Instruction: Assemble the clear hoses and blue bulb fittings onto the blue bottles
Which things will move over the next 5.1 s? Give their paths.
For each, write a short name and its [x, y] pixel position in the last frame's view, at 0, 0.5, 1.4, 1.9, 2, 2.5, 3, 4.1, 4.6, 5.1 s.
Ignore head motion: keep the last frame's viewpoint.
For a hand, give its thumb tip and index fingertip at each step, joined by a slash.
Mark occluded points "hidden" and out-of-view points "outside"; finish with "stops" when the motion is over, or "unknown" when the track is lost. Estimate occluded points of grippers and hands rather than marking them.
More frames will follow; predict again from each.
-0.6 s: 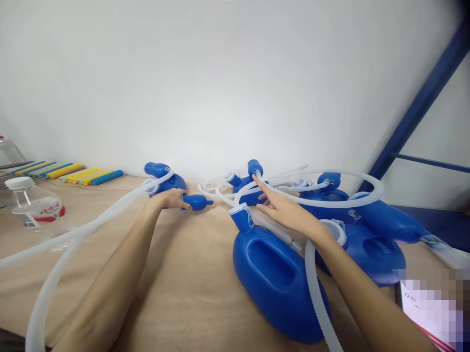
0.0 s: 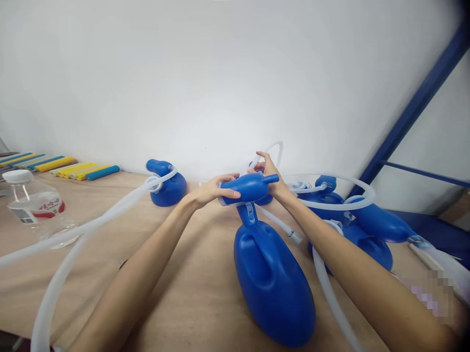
blue bulb fitting: [247, 188] [251, 184] [218, 166] [209, 162] [209, 157] [206, 173] [211, 174] [215, 183] [255, 231] [241, 212]
clear corrugated hose: [275, 148] [252, 133] [316, 141] [367, 147] [338, 153] [229, 185] [238, 186] [241, 201] [269, 222] [285, 207]
left hand: [240, 196]/[242, 186] [242, 194]/[253, 187] [215, 169]/[218, 176] [210, 165]/[211, 170] [210, 160]/[211, 164] [200, 183]/[202, 168] [209, 186]/[206, 173] [216, 196]/[216, 181] [244, 244]/[245, 221] [234, 224]/[239, 200]
right hand: [246, 172]/[258, 153] [243, 161]/[246, 140] unknown

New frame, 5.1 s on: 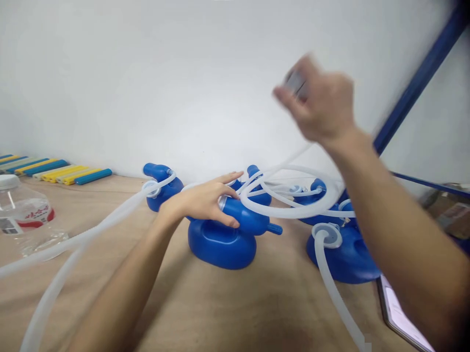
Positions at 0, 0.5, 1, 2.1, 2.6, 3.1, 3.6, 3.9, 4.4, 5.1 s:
blue bulb fitting: [248, 217] [207, 175] [222, 177] [242, 175] [249, 180] [245, 176] [236, 170] [233, 169] [237, 172] [245, 177]
clear corrugated hose: [294, 212] [260, 242] [264, 245] [264, 246] [261, 246] [263, 254] [262, 244] [262, 245] [263, 244] [264, 253]
left hand: [240, 230]/[242, 205] [205, 180]/[199, 164] [222, 188]/[219, 166] [251, 191]/[231, 162] [260, 192]/[234, 169] [262, 192]/[237, 162] [246, 176]/[223, 158] [242, 174]/[220, 156] [244, 175]/[223, 160] [259, 193]/[231, 165]
right hand: [271, 89]/[283, 84] [252, 182]/[246, 187] [264, 175]/[266, 193] [283, 175]/[277, 194] [297, 174]/[286, 195] [293, 170]/[283, 194] [277, 181]/[281, 168] [276, 180]/[277, 165] [274, 182]/[276, 167] [274, 189]/[275, 172]

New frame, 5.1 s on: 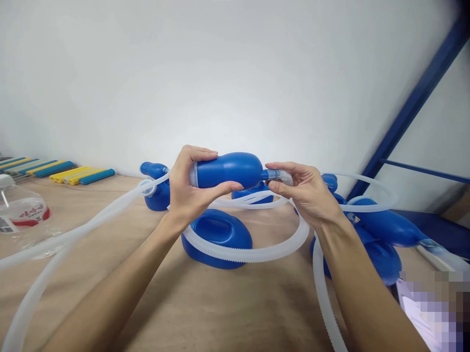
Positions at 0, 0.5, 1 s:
blue bulb fitting: [229, 171] [224, 168] [195, 153]
clear corrugated hose: [251, 255] [242, 244] [236, 255]
left hand: [245, 189]/[214, 159] [235, 184]/[212, 153] [196, 152]/[180, 144]
right hand: [264, 184]/[265, 166] [264, 184]/[261, 165] [246, 213]/[239, 188]

